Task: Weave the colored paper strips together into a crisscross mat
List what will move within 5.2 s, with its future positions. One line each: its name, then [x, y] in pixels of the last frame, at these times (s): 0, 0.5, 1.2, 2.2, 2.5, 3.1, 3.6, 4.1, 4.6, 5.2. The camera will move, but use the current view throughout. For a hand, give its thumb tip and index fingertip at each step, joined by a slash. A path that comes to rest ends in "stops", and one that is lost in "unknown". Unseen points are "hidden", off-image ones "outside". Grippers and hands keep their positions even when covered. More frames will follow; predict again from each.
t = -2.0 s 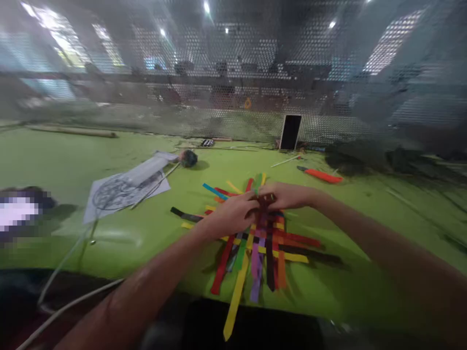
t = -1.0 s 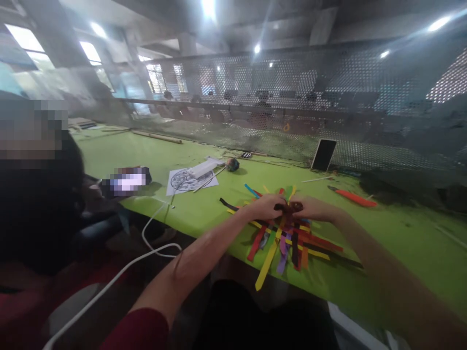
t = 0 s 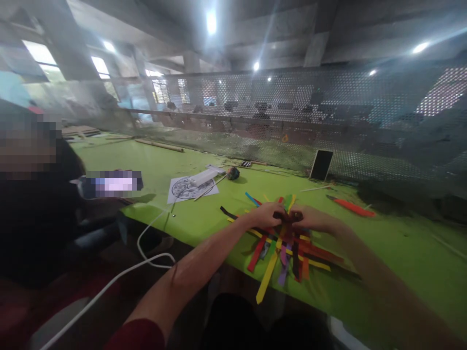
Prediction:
right hand: [292, 227]/[296, 221] [290, 231]/[298, 223] [291, 229]/[296, 225] [294, 224]/[292, 222] [296, 224]/[294, 223] [291, 223]/[291, 221] [292, 220]/[294, 220] [293, 216]/[291, 215] [290, 208]/[292, 211] [293, 219]/[294, 217]

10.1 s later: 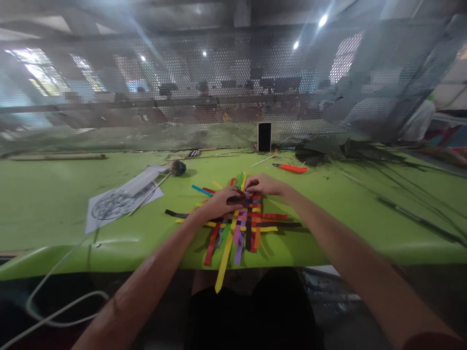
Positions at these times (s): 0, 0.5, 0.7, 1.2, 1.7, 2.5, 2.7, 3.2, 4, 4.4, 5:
left hand: [244, 206]/[246, 199] [243, 205]/[246, 200] [244, 205]/[247, 199] [246, 205]/[246, 202] [245, 205]/[245, 201] [235, 200]/[243, 200] stops
right hand: [246, 192]/[245, 193] [248, 196]/[243, 195] [250, 192]/[242, 195] [250, 197]/[244, 198] [248, 203]/[244, 205] [244, 209]/[243, 208] [246, 211]/[244, 210] [247, 211]/[245, 211] [249, 209]/[245, 206] stops

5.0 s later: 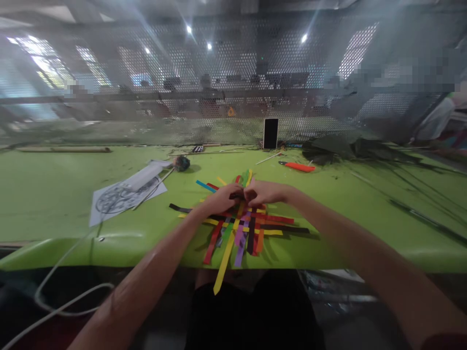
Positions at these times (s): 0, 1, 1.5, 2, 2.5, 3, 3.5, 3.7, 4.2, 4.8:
left hand: [240, 199]/[248, 199] [246, 206]/[253, 197] [244, 210]/[248, 208] [246, 211]/[248, 215] [245, 211]/[253, 214] [244, 211]/[250, 212] [244, 212]/[250, 213] [245, 211]/[251, 213] [243, 209]/[248, 211] [222, 227]/[233, 224]
right hand: [253, 207]/[252, 206] [259, 188]/[256, 188] [253, 200]/[249, 199] [252, 201]/[247, 201] [262, 189]/[256, 189] [254, 202]/[249, 200] [255, 202]/[250, 201] [255, 202]/[249, 200] [255, 197]/[248, 199] [280, 200]/[274, 199]

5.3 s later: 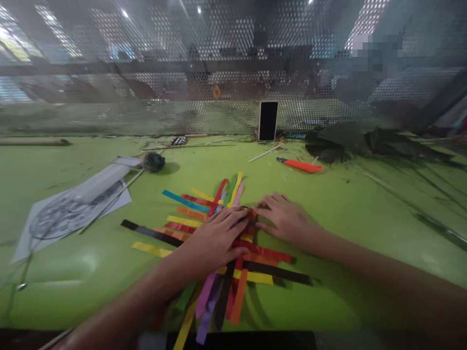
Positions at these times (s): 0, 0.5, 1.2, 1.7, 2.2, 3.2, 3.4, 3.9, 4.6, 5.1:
woven mat of colored paper strips: [223, 233] [224, 237] [223, 235] [221, 235] [222, 237] [223, 239] [221, 244] [219, 247] [220, 242] [225, 224]
left hand: [248, 249]/[253, 219] [247, 248]/[250, 239] [248, 248]/[247, 243] [247, 247]/[250, 239] [247, 248]/[249, 239] [245, 245]/[244, 248] [234, 248]/[246, 245] [159, 333]/[183, 321] [201, 278]/[214, 271] [215, 279]/[233, 259]
right hand: [255, 226]/[253, 214] [255, 226]/[252, 212] [257, 220]/[253, 211] [260, 220]/[251, 216] [261, 220]/[250, 216] [258, 232]/[251, 226] [256, 230]/[251, 226] [265, 221]/[259, 221] [253, 200]/[247, 197] [242, 190]/[233, 185]

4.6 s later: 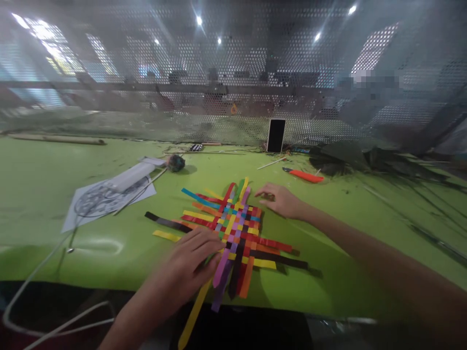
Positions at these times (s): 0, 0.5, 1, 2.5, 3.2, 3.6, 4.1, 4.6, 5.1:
woven mat of colored paper strips: [233, 227] [235, 219] [228, 225] [237, 218] [246, 213] [247, 215] [250, 219] [248, 214] [245, 218]
left hand: [217, 254]/[227, 251] [225, 262]/[241, 246] [187, 278]/[212, 271] [201, 245]/[209, 247] [229, 228]/[236, 229] [238, 231]/[241, 233] [236, 231]/[250, 220] [237, 224]/[248, 222] [238, 225]/[245, 217]
right hand: [259, 201]/[254, 197] [250, 192]/[242, 188] [267, 225]/[255, 228] unknown

